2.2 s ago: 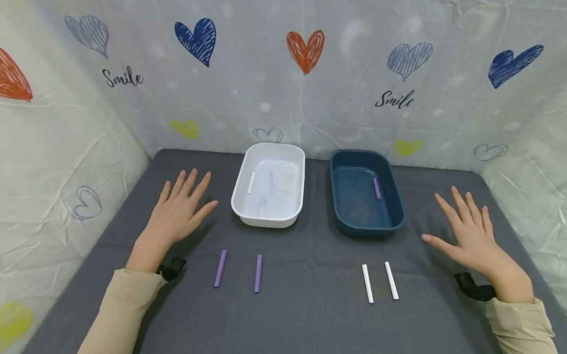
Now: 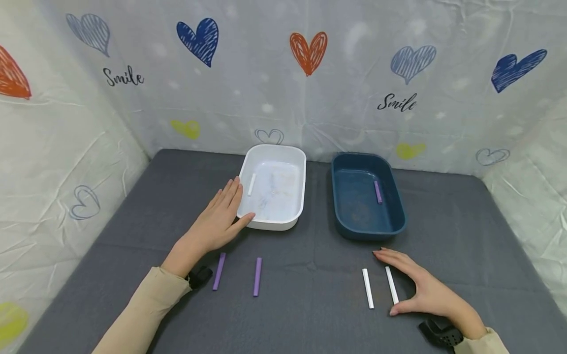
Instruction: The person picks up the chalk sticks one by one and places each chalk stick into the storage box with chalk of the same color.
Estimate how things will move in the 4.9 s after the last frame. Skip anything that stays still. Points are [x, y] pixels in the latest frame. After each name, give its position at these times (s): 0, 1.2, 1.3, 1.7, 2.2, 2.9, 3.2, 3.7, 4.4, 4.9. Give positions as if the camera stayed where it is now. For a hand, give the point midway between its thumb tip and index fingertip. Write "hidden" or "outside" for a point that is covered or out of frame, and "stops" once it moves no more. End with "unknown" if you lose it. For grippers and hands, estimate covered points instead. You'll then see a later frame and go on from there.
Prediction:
white chalk stick: [392, 285] [392, 278] [392, 278] [391, 275] [389, 272] [384, 258] [381, 250] [368, 235] [343, 226] [324, 218]
right hand: [363, 276] [368, 272] [368, 272] [367, 270] [365, 267] [362, 256] [360, 249] [349, 234] [324, 226] [306, 217]

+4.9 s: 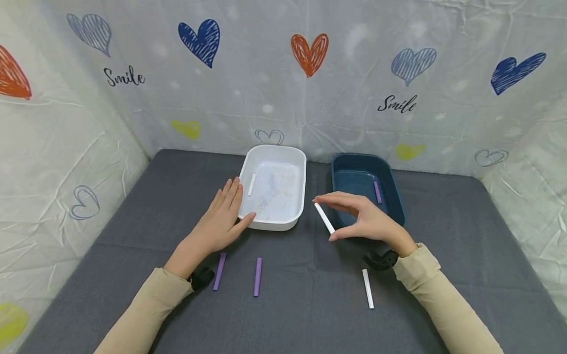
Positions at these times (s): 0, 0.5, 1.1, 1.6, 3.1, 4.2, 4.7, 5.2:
white chalk stick: [324, 218] [310, 213] [292, 204] [285, 193] [271, 179] hidden hidden [273, 185]
right hand: [307, 218] [292, 212] [275, 203] [268, 191] [252, 175] [252, 186] [249, 184] [253, 180]

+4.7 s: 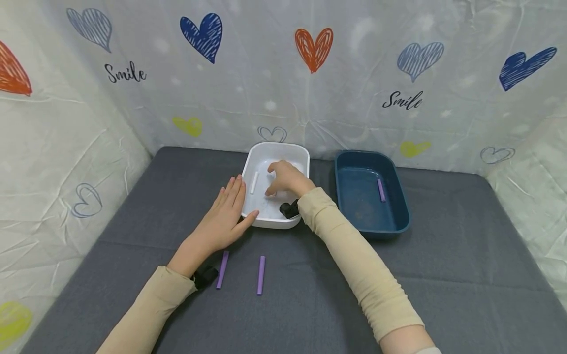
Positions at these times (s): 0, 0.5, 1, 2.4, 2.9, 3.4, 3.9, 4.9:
right hand: [252, 182] [255, 178] [262, 179] [334, 240] [356, 259] [352, 276] [349, 283] [349, 280]

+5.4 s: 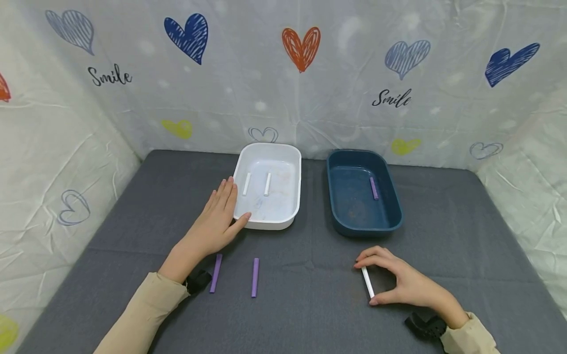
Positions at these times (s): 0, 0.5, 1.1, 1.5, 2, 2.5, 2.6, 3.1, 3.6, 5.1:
white chalk stick: [368, 281] [366, 276] [360, 267] [351, 261] [340, 251] [329, 235] [327, 232] [311, 215] [296, 201] [281, 178]
right hand: [343, 278] [342, 272] [338, 262] [330, 258] [319, 249] [308, 234] [306, 231] [292, 213] [277, 199] [262, 175]

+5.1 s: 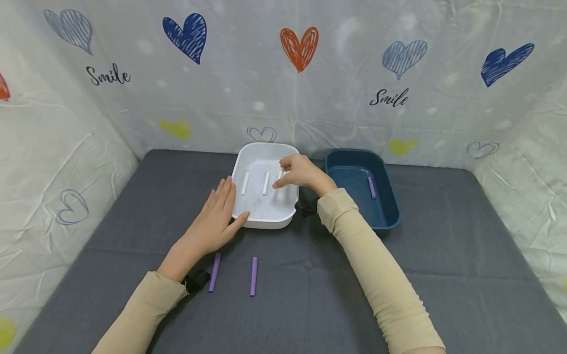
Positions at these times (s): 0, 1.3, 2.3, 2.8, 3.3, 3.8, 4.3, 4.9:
right hand: [260, 174] [259, 186] [258, 189] [253, 185] [258, 182] [283, 183] [325, 194] [364, 206]

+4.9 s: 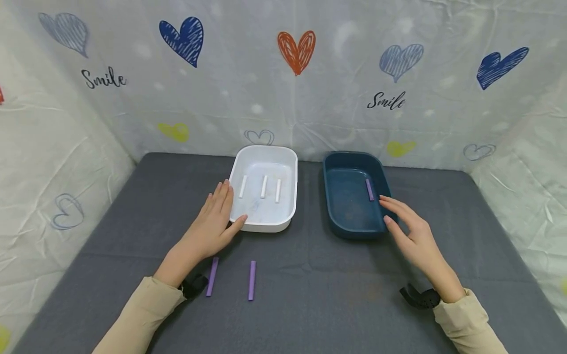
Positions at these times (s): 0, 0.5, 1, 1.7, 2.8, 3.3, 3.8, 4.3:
purple chalk stick: [213, 276] [213, 276] [213, 276] [213, 276] [214, 274] [222, 268] [241, 263] [266, 247]

